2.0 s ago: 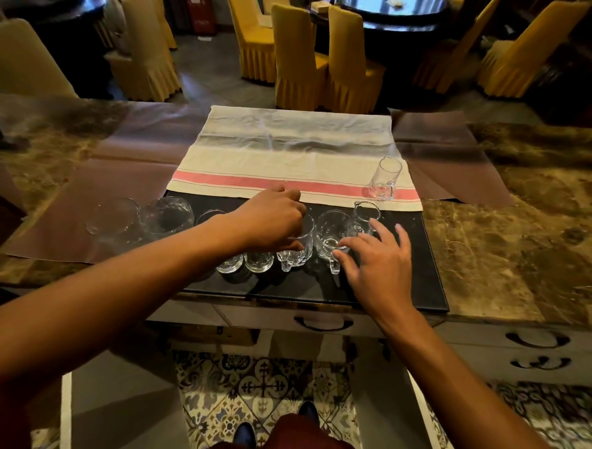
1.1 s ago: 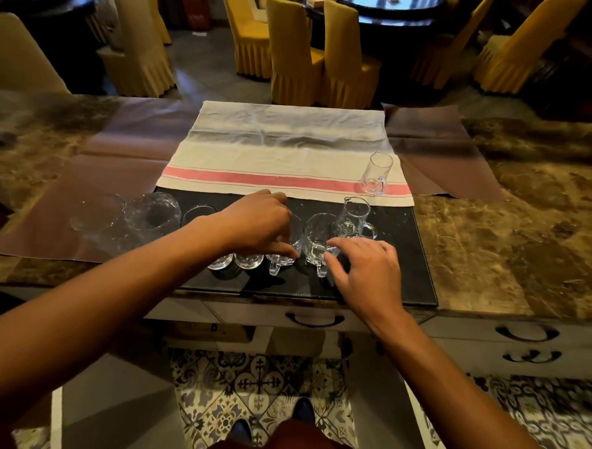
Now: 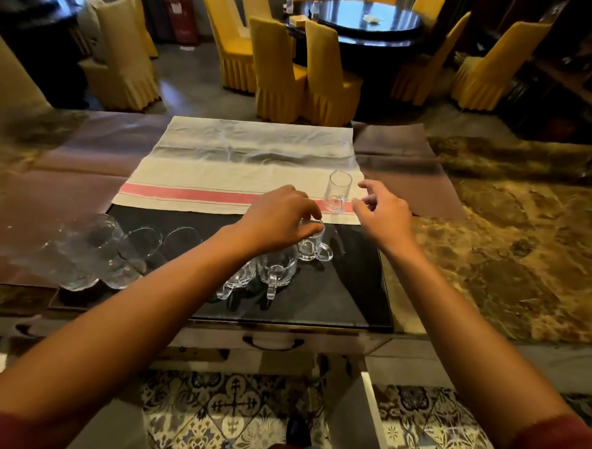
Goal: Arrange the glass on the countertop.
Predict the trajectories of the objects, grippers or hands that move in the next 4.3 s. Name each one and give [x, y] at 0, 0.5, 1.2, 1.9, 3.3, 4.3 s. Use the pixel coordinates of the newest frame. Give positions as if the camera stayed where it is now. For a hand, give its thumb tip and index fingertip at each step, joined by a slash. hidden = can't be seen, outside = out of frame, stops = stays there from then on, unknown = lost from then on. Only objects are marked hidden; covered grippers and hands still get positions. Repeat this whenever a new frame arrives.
small spouted glass jug: [312, 243] [316, 248] [319, 246] [317, 263] stops
small spouted glass jug: [338, 192] [337, 191] [349, 199] [345, 261] stops
left hand: [326, 224]/[322, 215] [336, 238]/[316, 237] [330, 234]/[318, 233] [329, 258]/[322, 251] [295, 267]/[288, 233] [203, 323]/[199, 284]
right hand: [353, 198]/[359, 183] [343, 189]/[344, 179] [348, 197]/[353, 197] [343, 263]/[349, 259] [356, 260]/[355, 245] [283, 324]/[298, 287]

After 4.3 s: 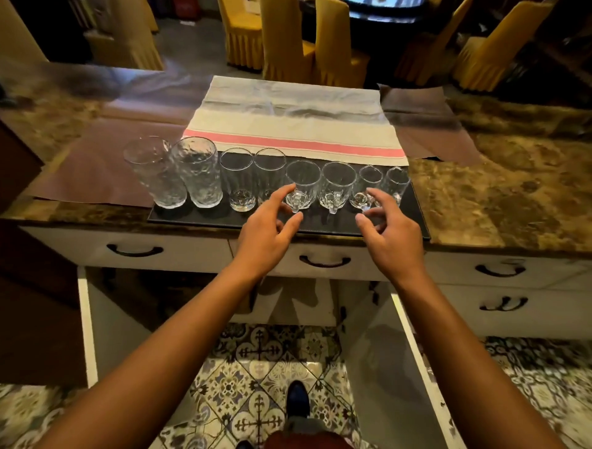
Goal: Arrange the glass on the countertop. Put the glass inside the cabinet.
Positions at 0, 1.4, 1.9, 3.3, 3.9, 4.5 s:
clear glass mug with handle: [302, 185] [303, 188] [302, 191] [260, 330] [266, 316] [263, 291]
clear glass mug with handle: [337, 186] [338, 184] [339, 194] [313, 331] [313, 325] [293, 299]
left hand: [300, 213]/[294, 184] [312, 214]/[314, 196] [306, 219]/[308, 202] [259, 358]/[264, 340] [262, 334]/[267, 323] [258, 307]/[259, 296]
right hand: [361, 213]/[371, 187] [328, 208]/[334, 194] [332, 216]/[334, 211] [307, 357]/[310, 351] [310, 339]/[312, 337] [294, 311]/[290, 310]

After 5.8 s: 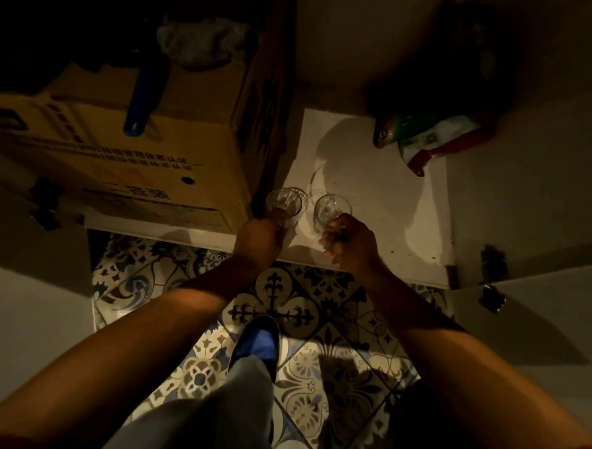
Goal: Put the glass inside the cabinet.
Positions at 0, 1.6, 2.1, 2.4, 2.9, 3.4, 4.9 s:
clear glass mug with handle: [332, 212] [314, 211] [323, 205] stops
left hand: [285, 224]/[281, 213] [278, 230]/[275, 204] [265, 214]/[265, 196] [241, 160]/[245, 134] unknown
right hand: [336, 237]/[330, 236] [317, 229]/[324, 206] [344, 224]/[359, 190] [378, 189]/[398, 137] unknown

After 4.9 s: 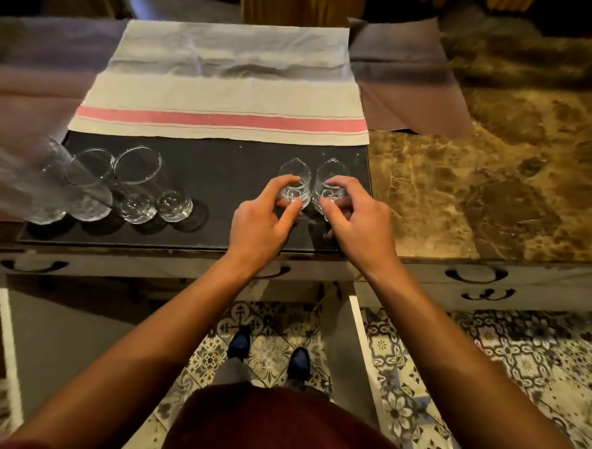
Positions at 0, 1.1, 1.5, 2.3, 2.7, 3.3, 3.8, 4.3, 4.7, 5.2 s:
small spouted glass jug: [294, 182] [203, 230] [124, 305] [173, 380] [205, 363] [241, 304] [251, 295] [253, 296] [256, 293] [262, 287]
small spouted glass jug: [330, 183] [266, 229] [192, 308] [230, 383] [252, 370] [272, 314] [283, 302] [278, 300] [275, 298] [275, 292]
left hand: [300, 199]/[296, 176] [207, 249]/[204, 239] [125, 326]/[126, 308] [171, 395]/[172, 385] [205, 376]/[207, 369] [242, 313]/[242, 312] [249, 301]/[249, 302] [253, 301]/[252, 300] [256, 301]/[256, 295] [259, 299]/[262, 291]
right hand: [324, 197]/[328, 179] [267, 244]/[269, 242] [196, 325]/[197, 319] [234, 395]/[235, 387] [253, 381]/[254, 380] [275, 322]/[274, 322] [286, 315]/[280, 312] [282, 307]/[277, 306] [282, 304]/[278, 304] [279, 297]/[278, 296]

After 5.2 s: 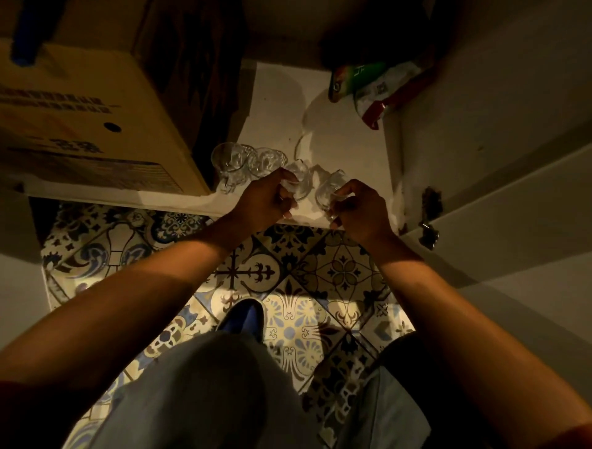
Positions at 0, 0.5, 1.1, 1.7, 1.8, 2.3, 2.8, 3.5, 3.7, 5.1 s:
small spouted glass jug: [330, 189] [319, 180] [316, 180] [317, 178] [317, 178] [318, 173] stops
left hand: [285, 205]/[294, 188] [280, 192]/[289, 181] [287, 193]/[291, 177] [284, 196]/[292, 183] [286, 193]/[290, 179] [285, 190]/[292, 174] [287, 190]/[293, 181] [290, 192]/[288, 173] [286, 187]/[284, 168] outside
right hand: [336, 206]/[336, 201] [320, 202]/[319, 191] [315, 198]/[315, 189] [316, 199]/[316, 188] [317, 197]/[315, 187] [317, 192]/[316, 181] [319, 190]/[315, 174] [318, 191]/[318, 171] [328, 185]/[330, 163] outside

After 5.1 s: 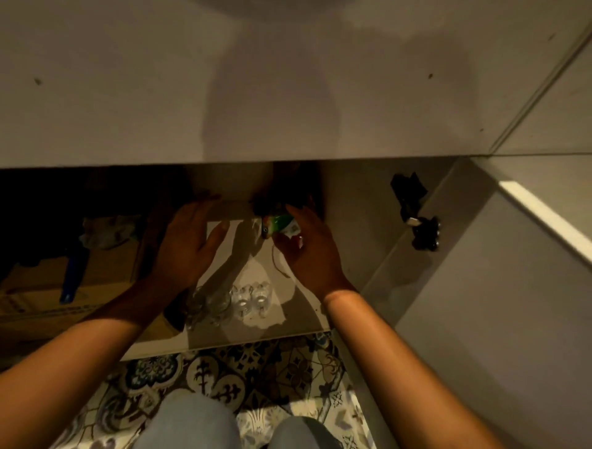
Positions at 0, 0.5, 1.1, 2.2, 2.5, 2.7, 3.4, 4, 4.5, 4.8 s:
left hand: [224, 221]/[216, 201] [217, 250]/[208, 242] outside/[38, 47] unknown
right hand: [276, 234]/[288, 206] [305, 252]/[317, 236] [352, 212]/[362, 127] unknown

